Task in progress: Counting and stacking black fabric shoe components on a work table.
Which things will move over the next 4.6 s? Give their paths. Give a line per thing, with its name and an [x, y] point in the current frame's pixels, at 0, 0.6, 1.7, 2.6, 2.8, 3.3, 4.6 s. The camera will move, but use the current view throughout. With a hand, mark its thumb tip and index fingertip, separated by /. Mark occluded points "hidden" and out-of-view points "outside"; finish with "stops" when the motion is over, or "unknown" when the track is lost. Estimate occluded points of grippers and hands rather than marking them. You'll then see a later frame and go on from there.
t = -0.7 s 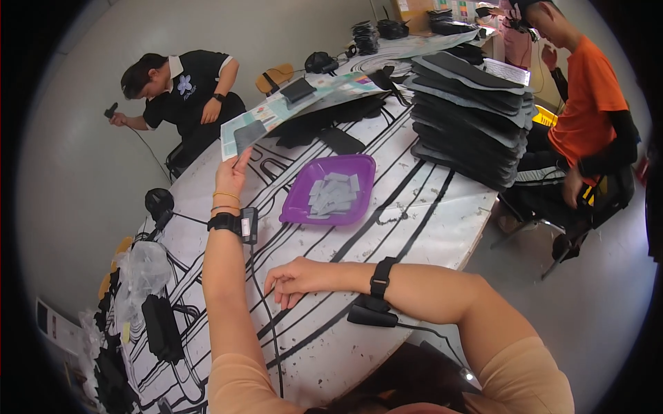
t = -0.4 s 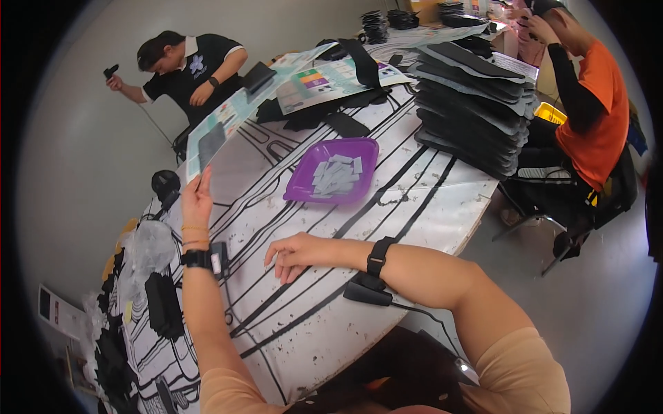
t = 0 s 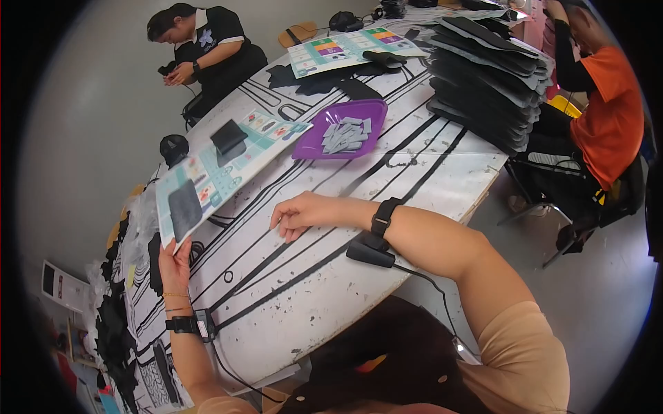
teal printed sheet with fabric pieces: [220, 171] [241, 159] [239, 165] stops
black fabric shoe piece: [384, 60] [384, 60] [384, 60] [371, 55] [334, 27] [195, 124] [272, 399]
left hand: [173, 238]/[176, 232] [190, 229]/[195, 229] [312, 208]/[310, 182] [310, 215]/[309, 187] [303, 218]/[299, 191] [313, 205]/[311, 179] [242, 391]/[236, 326]
right hand: [286, 226]/[275, 230] [316, 180]/[311, 171] [299, 142]/[305, 140] [376, 45]/[372, 47] [341, 9]/[331, 16] [204, 62]/[200, 69] [230, 395]/[211, 391]

